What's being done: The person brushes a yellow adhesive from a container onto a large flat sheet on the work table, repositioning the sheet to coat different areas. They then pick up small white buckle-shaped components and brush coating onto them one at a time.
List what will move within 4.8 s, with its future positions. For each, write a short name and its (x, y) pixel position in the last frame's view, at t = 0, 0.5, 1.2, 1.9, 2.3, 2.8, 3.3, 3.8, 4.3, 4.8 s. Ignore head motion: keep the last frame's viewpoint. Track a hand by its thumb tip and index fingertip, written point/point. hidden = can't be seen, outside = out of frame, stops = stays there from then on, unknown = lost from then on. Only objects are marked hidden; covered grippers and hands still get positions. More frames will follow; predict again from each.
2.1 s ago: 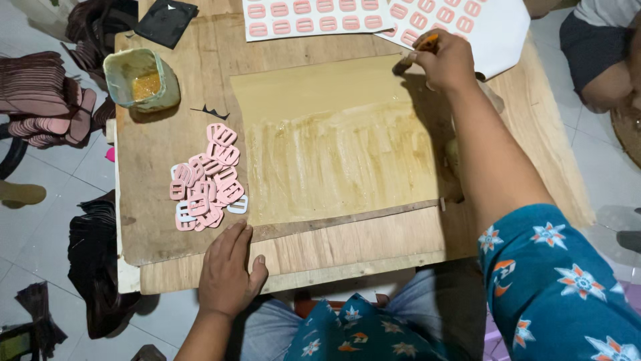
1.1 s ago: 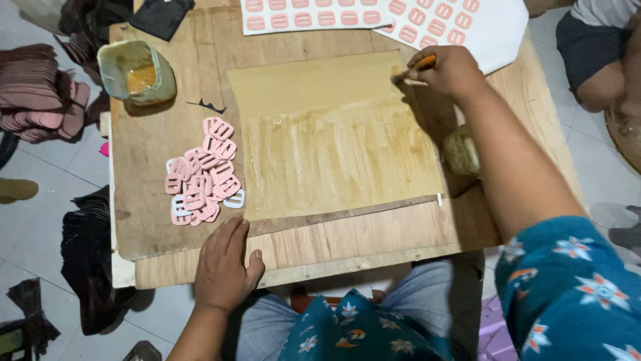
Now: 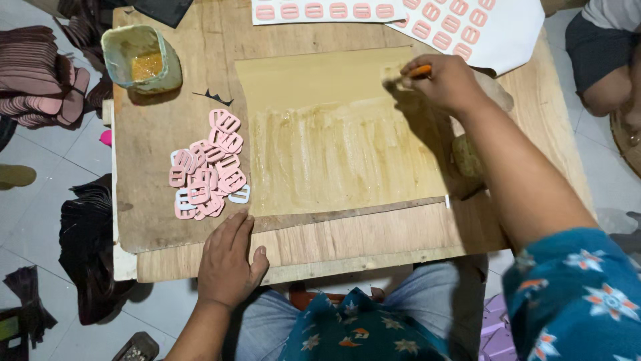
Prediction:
orange-handled glue brush: (409, 75) (409, 64) (434, 67) (409, 87) (522, 129) (498, 145) (524, 136) (391, 45) (391, 49) (369, 74)
right hand: (406, 84)/(407, 73) (409, 72)/(410, 61) (436, 62)/(442, 62) (411, 92)/(412, 82) (525, 125)/(530, 123) (496, 148)/(500, 140) (530, 128)/(533, 128) (396, 37)/(402, 40) (390, 41)/(400, 46) (370, 74)/(373, 69)

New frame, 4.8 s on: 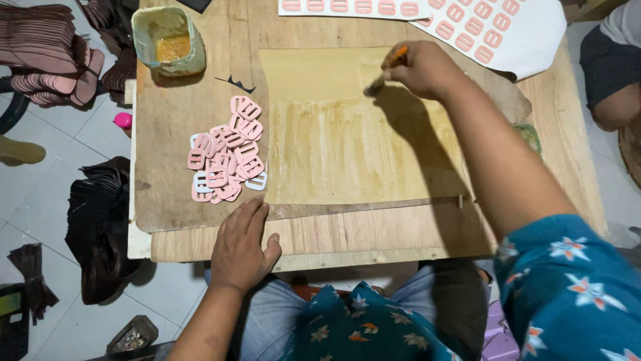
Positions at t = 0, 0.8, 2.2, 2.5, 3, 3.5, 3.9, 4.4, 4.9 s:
orange-handled glue brush: (387, 71) (399, 54) (568, 103) (516, 134) (575, 134) (383, 41) (386, 41) (305, 43) (292, 52)
right hand: (388, 72)/(391, 66) (398, 57)/(399, 52) (562, 102)/(566, 98) (513, 136)/(526, 129) (565, 136)/(571, 133) (385, 36)/(390, 40) (384, 33)/(396, 36) (302, 34)/(315, 37) (288, 59)/(292, 47)

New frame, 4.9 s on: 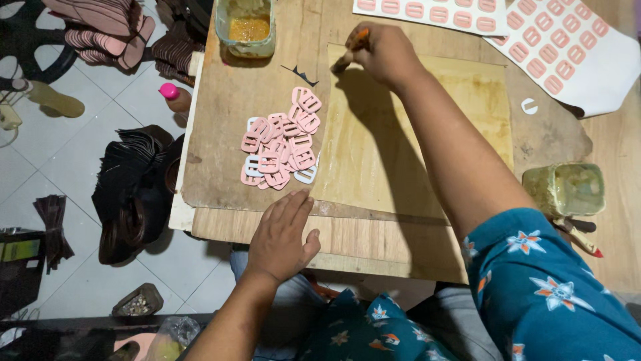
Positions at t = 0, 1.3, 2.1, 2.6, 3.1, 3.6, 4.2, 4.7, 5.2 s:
orange-handled glue brush: (351, 51) (630, 171) (636, 183) (434, 96) (377, 51) (388, 60) (603, 149) (549, 174) (635, 193)
left hand: (314, 232)/(309, 199) (300, 224)/(295, 194) (296, 221)/(292, 190) (306, 228)/(301, 198) (310, 233)/(305, 202) (309, 233)/(305, 202) (300, 225)/(295, 196) (290, 217)/(288, 189) (297, 209)/(289, 192)
right hand: (346, 58)/(352, 46) (627, 170)/(635, 165) (632, 184)/(638, 177) (426, 99)/(430, 93) (370, 58)/(375, 53) (382, 66)/(384, 64) (593, 148)/(598, 140) (538, 181)/(549, 171) (626, 193)/(633, 183)

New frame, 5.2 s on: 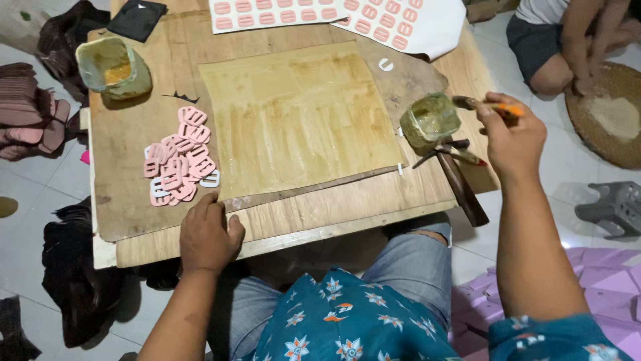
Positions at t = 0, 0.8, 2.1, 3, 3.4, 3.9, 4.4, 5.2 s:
orange-handled glue brush: (489, 106) (291, 61) (288, 72) (309, 52) (319, 69) (329, 74) (333, 66) (286, 52)
left hand: (234, 219)/(222, 206) (249, 224)/(235, 212) (250, 226)/(236, 214) (250, 227)/(236, 216) (249, 227)/(235, 214) (248, 227)/(235, 216) (247, 227)/(234, 217) (253, 226)/(239, 213)
right hand: (483, 109)/(486, 99) (287, 57)/(292, 57) (288, 77)/(289, 73) (304, 58)/(306, 58) (319, 75)/(320, 72) (327, 79)/(329, 76) (332, 68)/(334, 66) (280, 50)/(285, 51)

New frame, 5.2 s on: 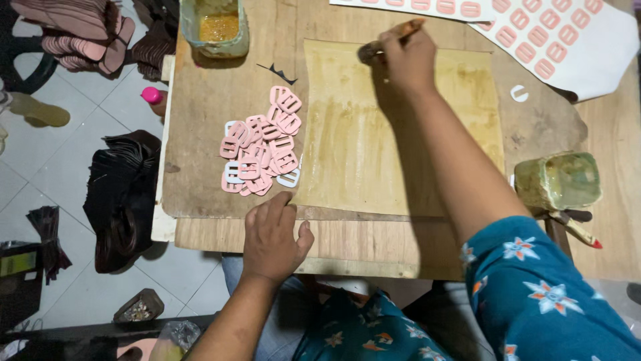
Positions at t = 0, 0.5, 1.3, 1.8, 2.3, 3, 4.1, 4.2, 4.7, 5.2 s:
orange-handled glue brush: (391, 39) (333, 44) (363, 77) (459, 58) (449, 49) (480, 61) (474, 119) (476, 126) (479, 210) (438, 206)
left hand: (305, 225)/(295, 208) (307, 227)/(296, 211) (304, 223)/(293, 208) (300, 224)/(290, 209) (294, 224)/(284, 210) (290, 220)/(280, 206) (290, 209)/(280, 198) (291, 208)/(280, 197) (290, 208)/(279, 196) (291, 208)/(281, 191)
right hand: (386, 35)/(390, 37) (331, 53)/(333, 45) (365, 86)/(366, 81) (446, 69)/(452, 65) (439, 49)/(446, 43) (473, 61)/(479, 58) (467, 119)/(475, 116) (471, 125)/(479, 122) (472, 210)/(477, 207) (434, 209)/(440, 202)

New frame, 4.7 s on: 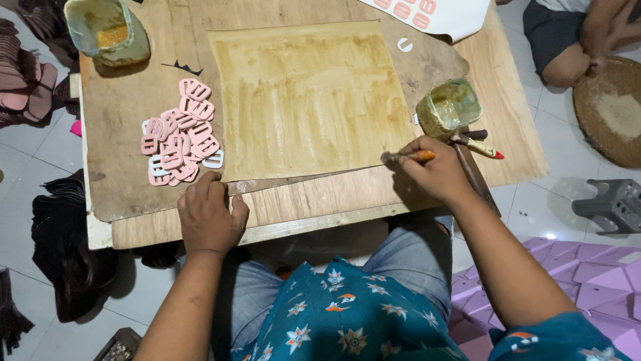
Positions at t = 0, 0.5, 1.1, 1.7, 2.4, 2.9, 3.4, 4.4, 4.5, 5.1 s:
orange-handled glue brush: (408, 157) (371, 163) (362, 111) (344, 95) (333, 49) (327, 77) (351, 131) (417, 154) (408, 159) (405, 166)
left hand: (238, 198)/(225, 189) (239, 198)/(225, 184) (241, 200)/(232, 183) (243, 202)/(233, 183) (245, 200)/(234, 182) (246, 198)/(235, 181) (246, 196)/(234, 179) (232, 191)/(227, 181) (230, 190)/(225, 179) (224, 185)/(218, 184)
right hand: (401, 159)/(406, 155) (368, 166)/(372, 159) (354, 114)/(361, 108) (341, 93)/(345, 91) (321, 49)/(330, 48) (323, 72)/(330, 71) (341, 135)/(345, 131) (413, 163)/(414, 149) (405, 169)/(409, 149) (398, 173)/(400, 158)

